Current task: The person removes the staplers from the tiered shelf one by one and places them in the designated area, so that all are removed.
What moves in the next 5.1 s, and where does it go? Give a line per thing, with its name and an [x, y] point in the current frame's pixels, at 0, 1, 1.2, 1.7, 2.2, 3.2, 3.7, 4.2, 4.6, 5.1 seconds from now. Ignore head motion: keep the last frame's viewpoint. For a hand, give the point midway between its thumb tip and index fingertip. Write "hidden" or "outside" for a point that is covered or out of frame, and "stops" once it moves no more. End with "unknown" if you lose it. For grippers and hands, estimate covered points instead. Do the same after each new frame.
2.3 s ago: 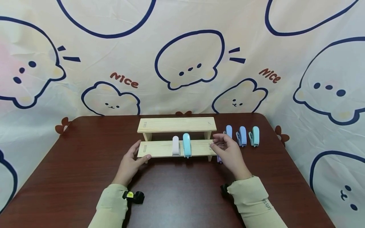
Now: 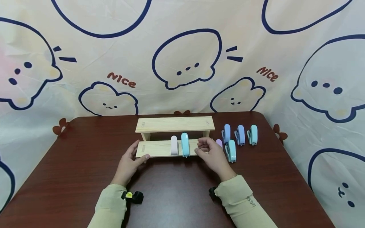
turquoise stapler: [185, 144] [185, 144] [185, 144] [184, 144] [184, 144] [184, 143] [187, 143] [191, 142] [193, 142] [196, 144]
right hand: [193, 145] [188, 142] [185, 142] [181, 141] [180, 140] [180, 143] [182, 142] [187, 140] [189, 140] [193, 142]

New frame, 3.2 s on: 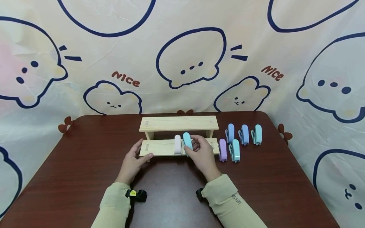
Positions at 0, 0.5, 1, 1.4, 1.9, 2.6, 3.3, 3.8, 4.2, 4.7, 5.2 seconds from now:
turquoise stapler: [188, 142] [190, 143] [194, 142] [196, 142] [200, 143] [207, 146] [216, 143] [225, 141] [230, 141] [236, 141] [240, 142]
right hand: [183, 142] [186, 141] [190, 139] [193, 139] [196, 141] [203, 143] [213, 140] [221, 137] [227, 137] [232, 138] [238, 138]

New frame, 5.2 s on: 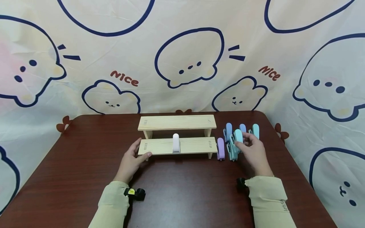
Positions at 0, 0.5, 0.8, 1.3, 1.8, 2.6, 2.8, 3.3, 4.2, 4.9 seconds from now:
turquoise stapler: [238, 141] [241, 142] [243, 143] [245, 145] [247, 149] [250, 151] [251, 152] [252, 149] [252, 147] [251, 146]
right hand: [235, 137] [238, 139] [240, 139] [242, 142] [244, 146] [246, 149] [247, 148] [249, 147] [248, 143] [251, 139]

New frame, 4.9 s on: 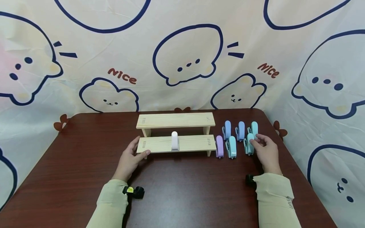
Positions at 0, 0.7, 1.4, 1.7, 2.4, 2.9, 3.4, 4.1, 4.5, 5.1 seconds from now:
right hand: [250, 136] [245, 131] [232, 131] [228, 133] [220, 135] [214, 136] [210, 137] [206, 137] [201, 139] [195, 141]

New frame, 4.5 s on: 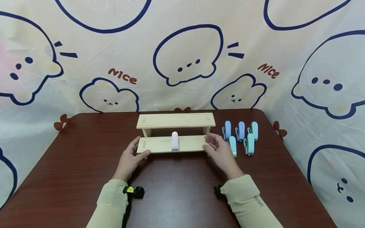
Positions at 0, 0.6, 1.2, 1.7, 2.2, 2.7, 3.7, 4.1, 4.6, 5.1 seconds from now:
pale pink stapler: [175, 141] [175, 141] [175, 141] [175, 141] [175, 141] [175, 141] [173, 140] [175, 140] [179, 144] [186, 144]
right hand: [201, 139] [195, 141] [191, 140] [186, 136] [182, 135] [178, 134] [168, 136] [170, 137] [173, 140] [180, 138]

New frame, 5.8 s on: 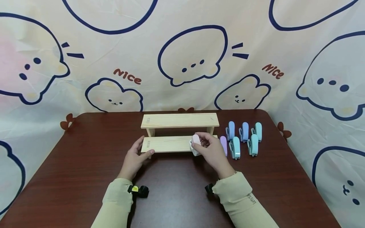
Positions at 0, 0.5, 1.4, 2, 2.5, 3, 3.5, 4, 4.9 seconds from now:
pale pink stapler: [196, 144] [201, 146] [211, 145] [222, 141] [235, 137] [248, 135] [258, 134] [267, 135] [272, 139]
right hand: [190, 139] [195, 141] [206, 139] [218, 135] [232, 130] [245, 128] [255, 127] [265, 127] [270, 131]

